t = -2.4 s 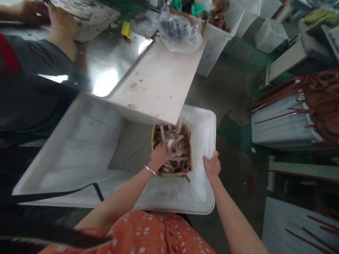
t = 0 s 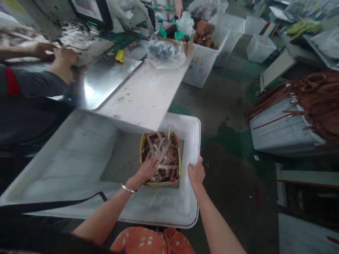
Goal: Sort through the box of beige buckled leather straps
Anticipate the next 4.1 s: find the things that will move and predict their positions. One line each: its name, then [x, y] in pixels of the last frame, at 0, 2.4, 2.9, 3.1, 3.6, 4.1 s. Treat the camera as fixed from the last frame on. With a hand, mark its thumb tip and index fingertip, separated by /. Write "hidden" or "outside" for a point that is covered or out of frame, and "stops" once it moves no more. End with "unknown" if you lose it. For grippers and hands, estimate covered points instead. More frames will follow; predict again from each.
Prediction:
yellow and red box of beige straps: [160, 158] [156, 164] stops
large white plastic bin: [114, 169] hidden hidden [130, 177] [135, 179] [138, 173]

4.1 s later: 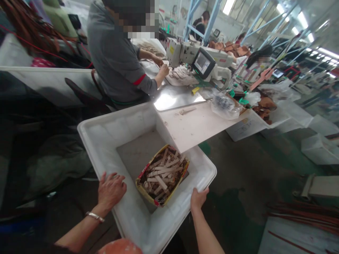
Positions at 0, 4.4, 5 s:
large white plastic bin: [146, 173] [152, 177] [152, 177]
left hand: [123, 182]/[124, 180] [145, 190]/[138, 193] [147, 186]/[143, 183]
right hand: [196, 188]/[206, 187] [182, 167]/[182, 170] unknown

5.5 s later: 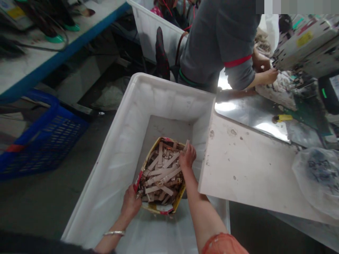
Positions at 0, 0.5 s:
right hand: [182, 152]/[187, 143] [170, 173]/[164, 171]

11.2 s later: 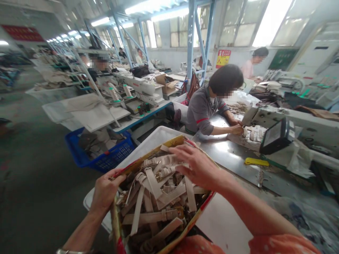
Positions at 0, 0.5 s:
right hand: [176, 169]/[166, 154] [166, 187]/[153, 167]

